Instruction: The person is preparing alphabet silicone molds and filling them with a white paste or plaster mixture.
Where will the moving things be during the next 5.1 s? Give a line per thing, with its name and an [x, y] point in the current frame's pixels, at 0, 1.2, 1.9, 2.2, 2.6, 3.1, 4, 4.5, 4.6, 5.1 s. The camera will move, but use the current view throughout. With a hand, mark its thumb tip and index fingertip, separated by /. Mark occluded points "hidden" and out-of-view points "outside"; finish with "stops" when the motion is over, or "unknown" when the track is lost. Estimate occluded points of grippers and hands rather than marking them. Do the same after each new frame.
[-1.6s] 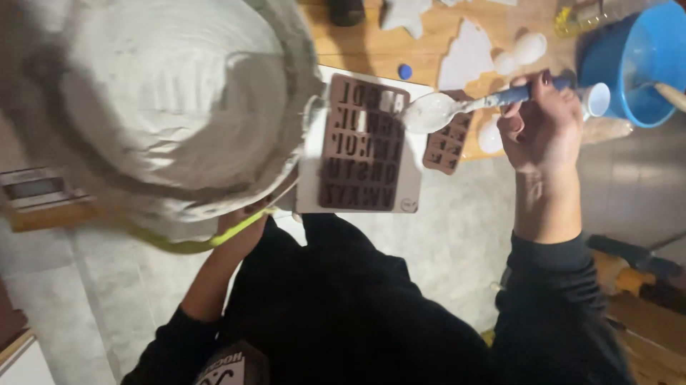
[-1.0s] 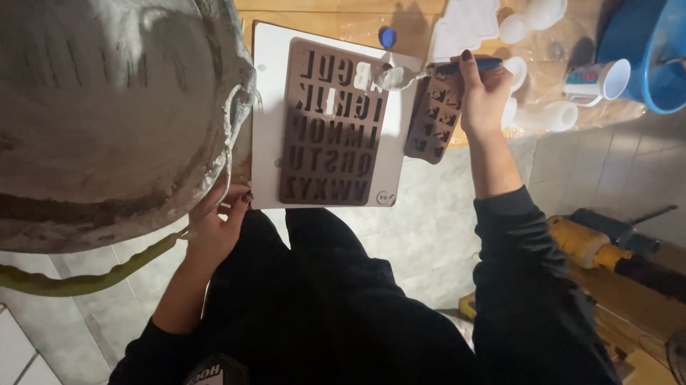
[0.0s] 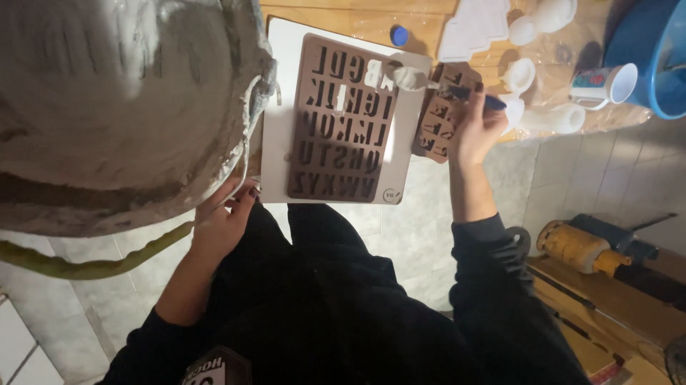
blue-handled spoon: [442, 88] [170, 122] stops
left hand: [253, 191]/[252, 184] [264, 163]/[267, 156] [297, 114]/[285, 80] [300, 113]/[288, 79] [299, 113]/[289, 79] [300, 113]/[291, 78] [295, 75]/[290, 47] [296, 72]/[284, 40] [295, 72]/[278, 36] [299, 85]/[296, 55]
right hand: [478, 90]/[468, 93] [466, 80]/[459, 76] [398, 101]/[398, 103] [393, 103]/[392, 103] [395, 100]/[394, 102] [398, 98]/[399, 99] [403, 93]/[407, 75] [403, 86]/[421, 58] [407, 82]/[426, 57] [361, 104]/[368, 76]

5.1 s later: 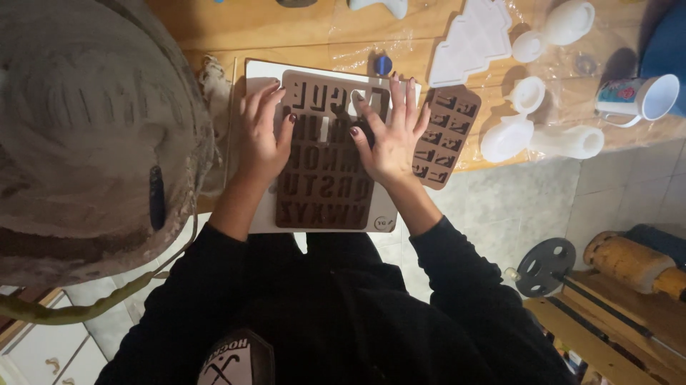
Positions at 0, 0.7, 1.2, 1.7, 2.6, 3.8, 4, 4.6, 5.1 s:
brown alphabet silicone mold: [331, 152] [332, 150] [332, 151] [331, 153] [333, 150] [310, 182] [331, 162] [330, 157] [328, 155]
white board: [327, 149] [327, 149] [327, 149] [327, 149] [327, 149] [300, 182] [323, 164] [325, 155] [325, 155]
left hand: [289, 116]/[282, 90] [288, 120]/[283, 93] [288, 120]/[283, 92] [288, 122]/[283, 94] [287, 121]/[284, 93] [257, 173]/[234, 144] [273, 156]/[259, 136] [283, 121]/[279, 107] [279, 116]/[275, 100]
right hand: [354, 130]/[359, 102] [355, 124]/[361, 98] [372, 148]/[391, 111] [353, 148]/[377, 105] [385, 135]/[416, 91] [284, 82]/[236, 74] [371, 77]/[365, 68] [385, 126]/[386, 131] [381, 126]/[382, 131]

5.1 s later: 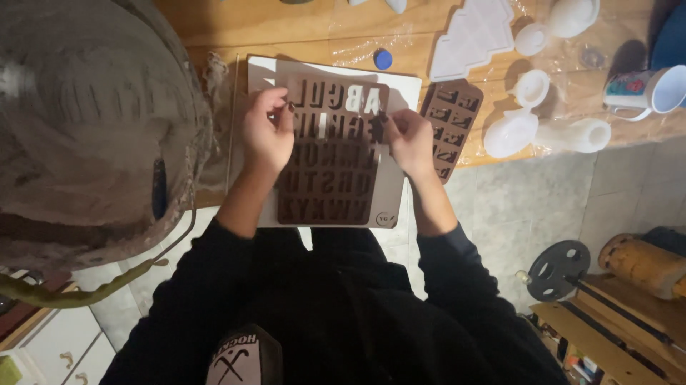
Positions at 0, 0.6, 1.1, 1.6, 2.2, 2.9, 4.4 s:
thin wooden skewer: [233, 121] hidden hidden hidden [362, 197] [429, 98] [429, 96]
left hand: [286, 110]/[283, 94] [288, 171]/[295, 153] [224, 181]/[217, 158] [233, 183]/[225, 163] [289, 223]/[284, 222] [281, 135]/[288, 110] [282, 133]/[290, 110]
right hand: [385, 119]/[386, 125] [351, 147]/[350, 133] [250, 147]/[229, 132] [249, 147]/[251, 114] [318, 222]/[307, 213] [386, 91]/[385, 87] [384, 91]/[384, 87]

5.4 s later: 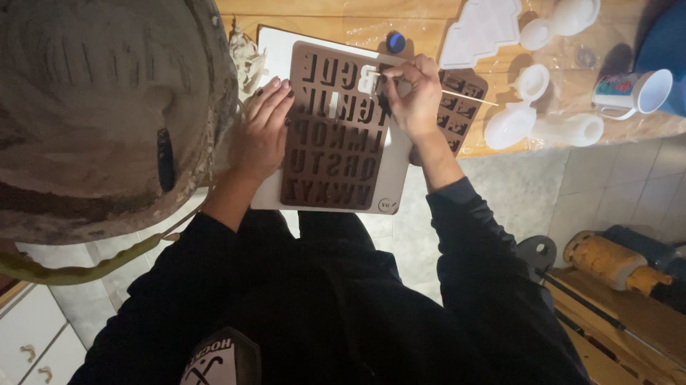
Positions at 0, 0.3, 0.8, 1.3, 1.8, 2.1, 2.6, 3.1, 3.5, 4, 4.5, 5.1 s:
thin wooden skewer: [434, 89] [434, 91] [434, 94] [433, 96] [434, 97] [434, 98] [434, 100] [440, 110] [446, 104] stops
right hand: [389, 80]/[390, 75] [388, 86]/[390, 82] [388, 90]/[388, 84] [388, 90]/[388, 85] [386, 92]/[386, 87] [386, 93]/[386, 87] [387, 96]/[387, 90] [399, 102]/[399, 94] [406, 94]/[410, 89] [403, 93]/[405, 86] stops

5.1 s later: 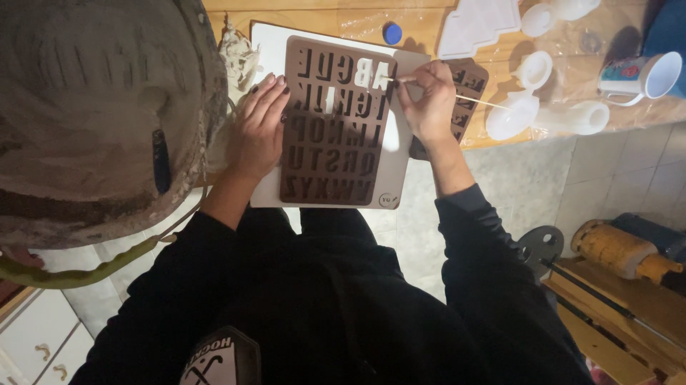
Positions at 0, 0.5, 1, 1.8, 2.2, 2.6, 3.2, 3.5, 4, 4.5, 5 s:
thin wooden skewer: [444, 92] [444, 93] [448, 94] [446, 91] [448, 91] [447, 91] [440, 95] [410, 127] hidden hidden hidden
left hand: [276, 114]/[286, 88] [277, 117]/[287, 89] [277, 117]/[287, 90] [277, 116]/[286, 90] [274, 117]/[286, 90] [277, 118]/[286, 90] [273, 115]/[284, 90] [280, 128]/[286, 101] [283, 139]/[286, 109] stops
right hand: [402, 86]/[402, 78] [402, 87]/[403, 80] [406, 89]/[408, 83] [402, 85]/[403, 78] [402, 84]/[403, 76] [401, 84]/[402, 76] [426, 87]/[430, 83] [401, 116]/[398, 114] [409, 105]/[417, 95] [398, 100]/[408, 87] [391, 98]/[404, 83]

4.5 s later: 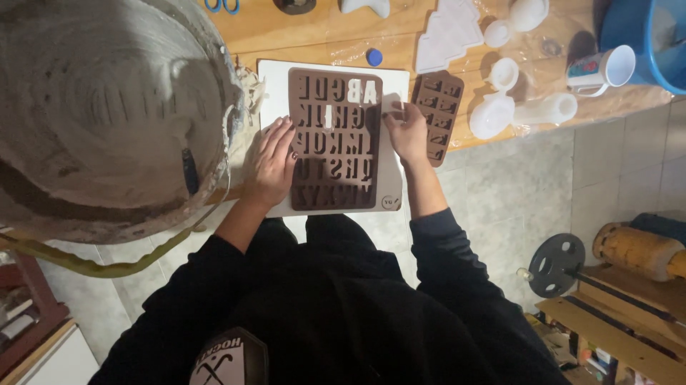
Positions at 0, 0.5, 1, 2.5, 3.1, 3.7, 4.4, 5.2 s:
thin wooden skewer: hidden hidden hidden [353, 168] [382, 153] [378, 96] [429, 100] [429, 101]
left hand: [291, 154]/[291, 130] [290, 151]/[291, 127] [293, 150]/[291, 126] [341, 169]/[344, 161] [322, 163]/[325, 165] [281, 145]/[279, 146] [312, 127]/[314, 112] [370, 134]/[359, 140]
right hand: [389, 115]/[397, 103] [382, 113]/[392, 99] [394, 111]/[406, 96] [357, 176]/[342, 157] [378, 159]/[375, 146] [394, 94]/[394, 103] [437, 95]/[431, 96] [399, 105]/[398, 101]

